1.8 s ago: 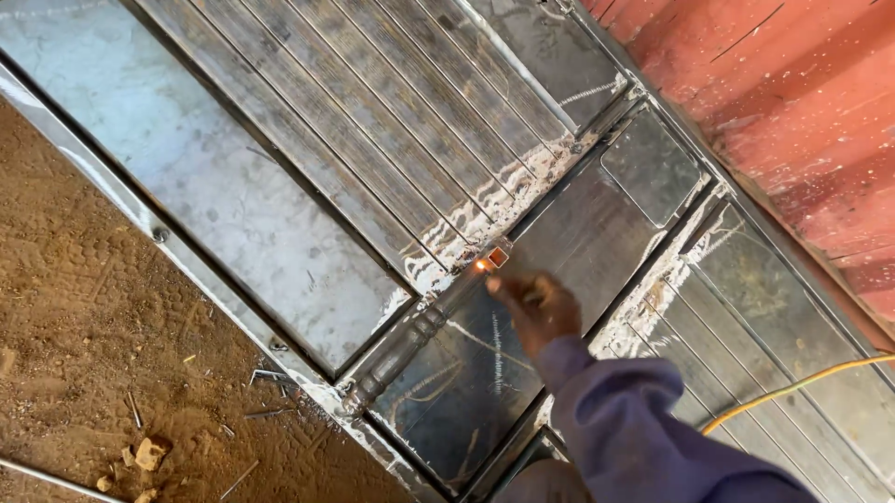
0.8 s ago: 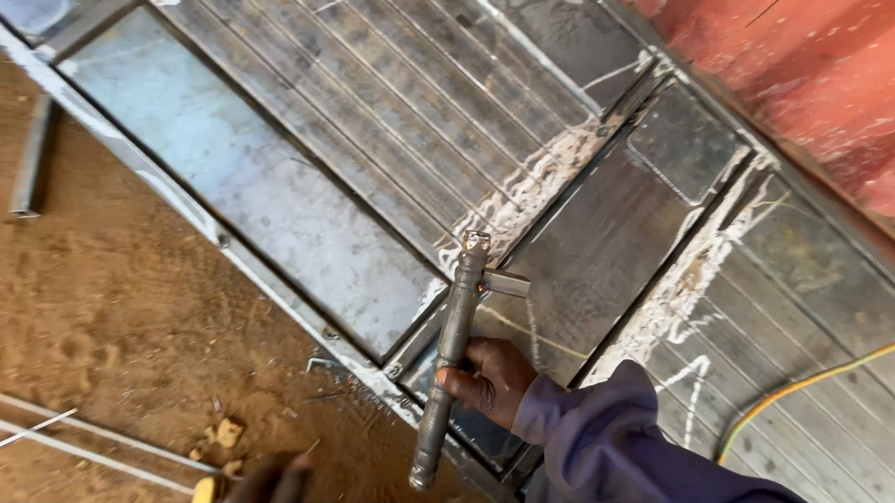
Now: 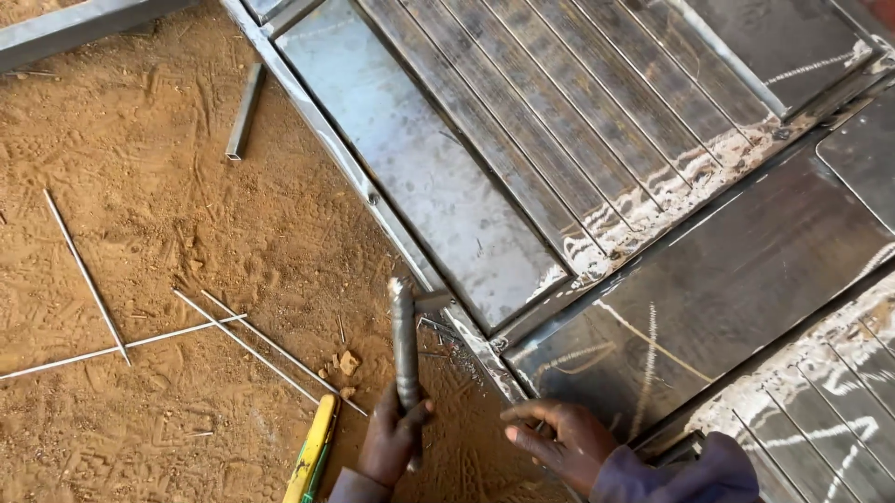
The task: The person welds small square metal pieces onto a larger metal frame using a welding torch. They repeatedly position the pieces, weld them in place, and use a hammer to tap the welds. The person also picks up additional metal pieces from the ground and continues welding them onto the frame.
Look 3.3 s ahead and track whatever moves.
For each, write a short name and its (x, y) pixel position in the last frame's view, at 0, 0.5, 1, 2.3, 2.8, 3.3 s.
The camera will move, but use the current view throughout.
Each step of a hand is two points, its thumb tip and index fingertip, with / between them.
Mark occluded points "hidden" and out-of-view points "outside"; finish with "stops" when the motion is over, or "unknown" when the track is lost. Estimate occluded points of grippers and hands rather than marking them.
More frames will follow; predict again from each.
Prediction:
round metal handle with square stub: (406, 370) (408, 319) (410, 329) (384, 384) (413, 329) (386, 356)
left hand: (432, 406)/(424, 401) (400, 346)/(392, 340) (385, 366)/(378, 340) (422, 442)/(410, 445) (420, 372)/(399, 362) (419, 414)/(410, 401)
right hand: (508, 432)/(501, 421) (510, 442)/(501, 434) (505, 455)/(495, 444) unknown

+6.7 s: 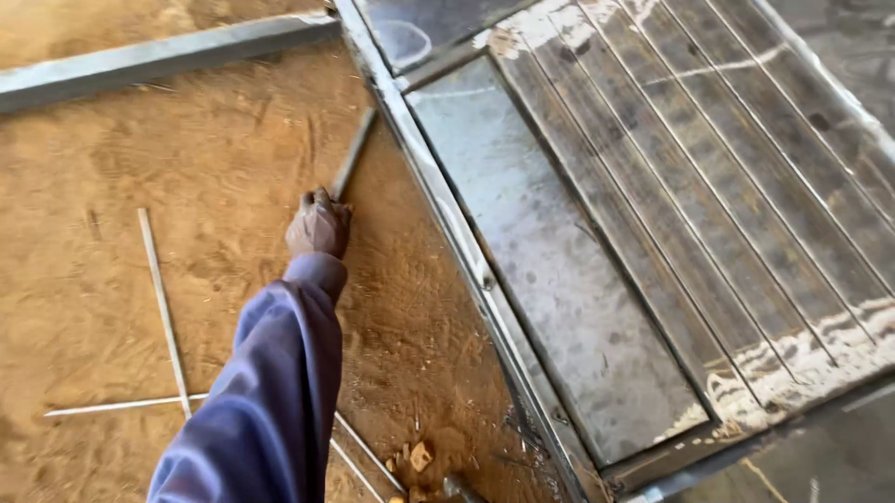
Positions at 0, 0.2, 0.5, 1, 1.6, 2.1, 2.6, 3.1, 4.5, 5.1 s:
long square metal tube: (350, 161) (356, 158) (342, 248) outside outside outside stops
left hand: (348, 208)/(327, 197) (338, 195)/(336, 201) (343, 312)/(351, 317) outside outside outside outside outside outside outside

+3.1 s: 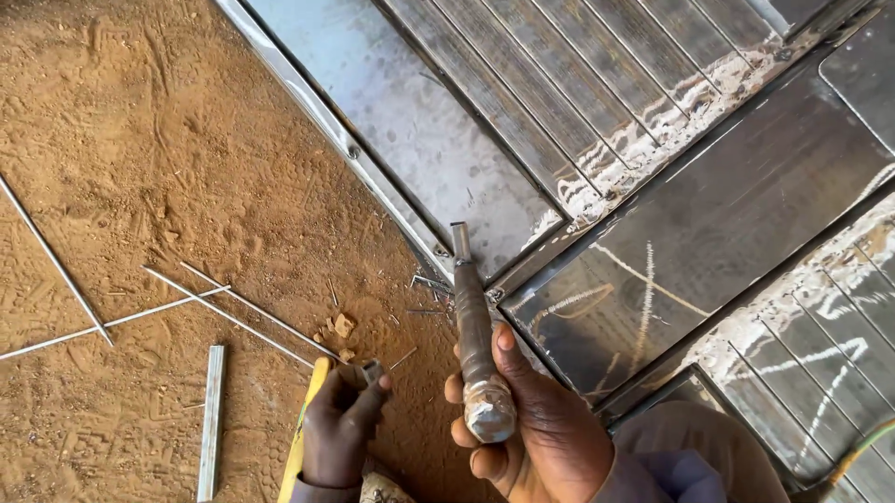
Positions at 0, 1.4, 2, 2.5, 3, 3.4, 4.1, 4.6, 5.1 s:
round metal handle with square stub: (475, 342) (470, 348) (475, 345) (469, 304) (467, 300) (482, 334) (479, 348) (475, 336) (470, 333)
short square metal tube piece: (369, 374) (466, 394) (473, 397) (483, 335) (482, 337) (458, 334) (460, 375) (471, 379) (463, 372)
left hand: (387, 381)/(379, 381) (470, 417)/(466, 387) (489, 420)/(483, 401) (496, 355)/(474, 388) (485, 360)/(487, 375) (466, 362)/(468, 360) (455, 390)/(473, 315) (466, 390)/(474, 329) (480, 387)/(480, 339)
right hand: (508, 337)/(457, 352) (519, 395)/(456, 418) (525, 386)/(451, 423) (530, 340)/(486, 391) (524, 341)/(473, 388) (525, 353)/(471, 393) (521, 370)/(452, 398) (520, 367)/(462, 401) (516, 369)/(457, 415)

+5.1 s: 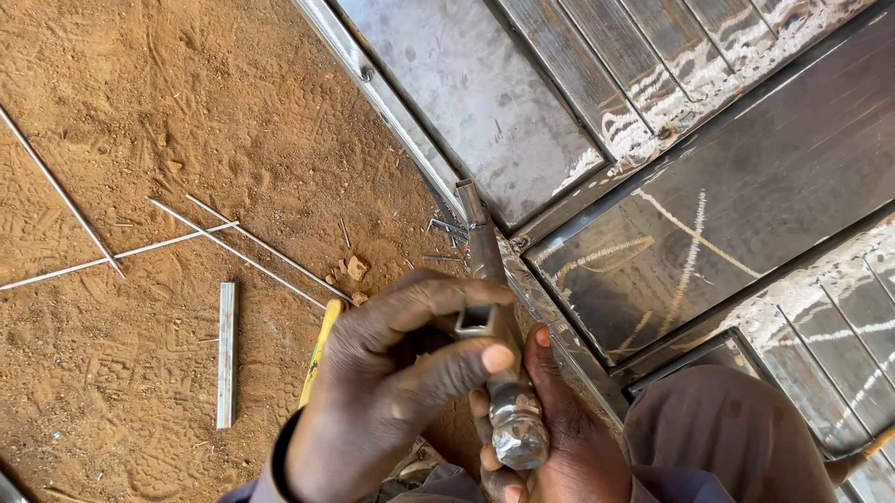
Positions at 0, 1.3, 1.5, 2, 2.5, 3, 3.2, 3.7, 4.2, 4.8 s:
round metal handle with square stub: (492, 286) (506, 273) (500, 261) (501, 252) (511, 275) (557, 248) (598, 229) (605, 199) (637, 169) (629, 176)
short square metal tube piece: (485, 334) (525, 318) (525, 308) (522, 295) (534, 326) (569, 324) (573, 280) (514, 264) (536, 242) (515, 230)
left hand: (507, 354)/(508, 297) (538, 341)/(499, 259) (535, 331)/(508, 275) (538, 325)/(478, 247) (546, 363)/(515, 294) (569, 336)/(571, 288) (572, 304)/(574, 253) (531, 278)/(523, 255) (562, 244)/(552, 220) (509, 253)/(531, 206)
right hand: (543, 329)/(473, 374) (561, 314)/(507, 392) (558, 311)/(518, 381) (556, 293)/(504, 347) (517, 383)/(532, 323) (561, 334)/(547, 306) (578, 291)/(545, 264) (565, 241)/(544, 232) (586, 244)/(581, 251) (563, 249)/(573, 252)

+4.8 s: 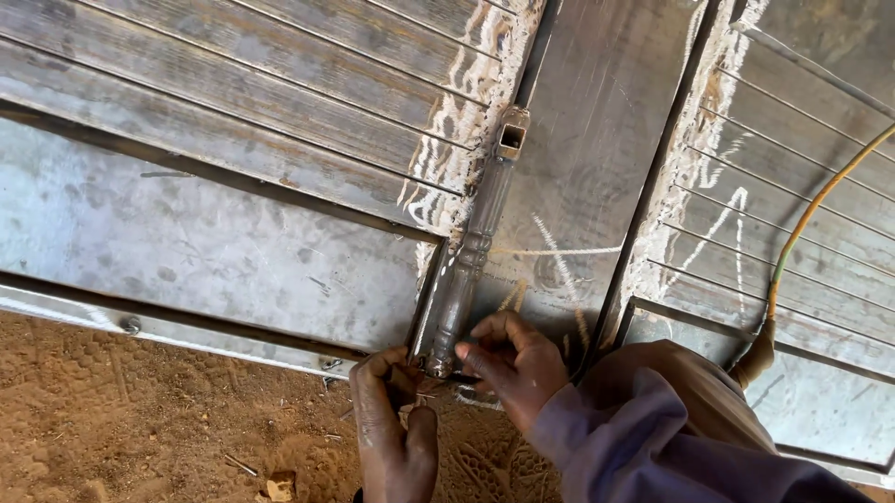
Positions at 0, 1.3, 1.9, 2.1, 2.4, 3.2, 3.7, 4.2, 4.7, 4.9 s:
round metal handle with square stub: (473, 251) (466, 253) (468, 251) (468, 249) (461, 256) (456, 256) (462, 259) (448, 264) stops
short square metal tube piece: (408, 391) (449, 363) (450, 364) (446, 361) (442, 357) (448, 352) (442, 363) (444, 356) stops
left hand: (419, 415)/(407, 359) (441, 369)/(423, 345) (452, 365)/(426, 348) (450, 363)/(425, 352) (443, 366)/(420, 361) (441, 371)/(425, 353) (441, 362)/(428, 354) (428, 372)/(412, 361) stops
right hand: (464, 350)/(474, 340) (454, 375)/(453, 347) (453, 370)/(454, 350) (447, 371)/(449, 352) (445, 370)/(446, 342) (452, 365)/(455, 338) (440, 374)/(444, 352) (448, 367)/(451, 338) (440, 364)/(448, 336) (437, 365)/(446, 337)

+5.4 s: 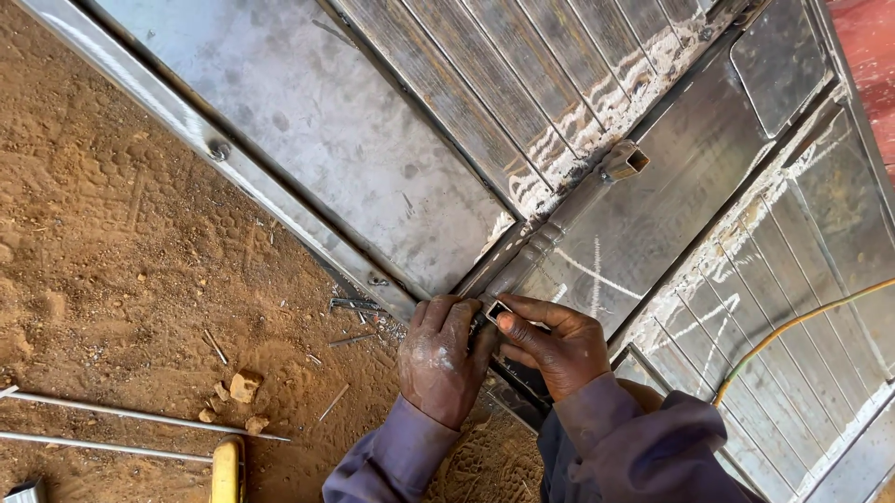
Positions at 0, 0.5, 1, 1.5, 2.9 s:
left hand: (493, 323)/(479, 305) (502, 313)/(490, 305) (509, 318)/(492, 311) (506, 316)/(491, 310) (348, 389)/(327, 365)

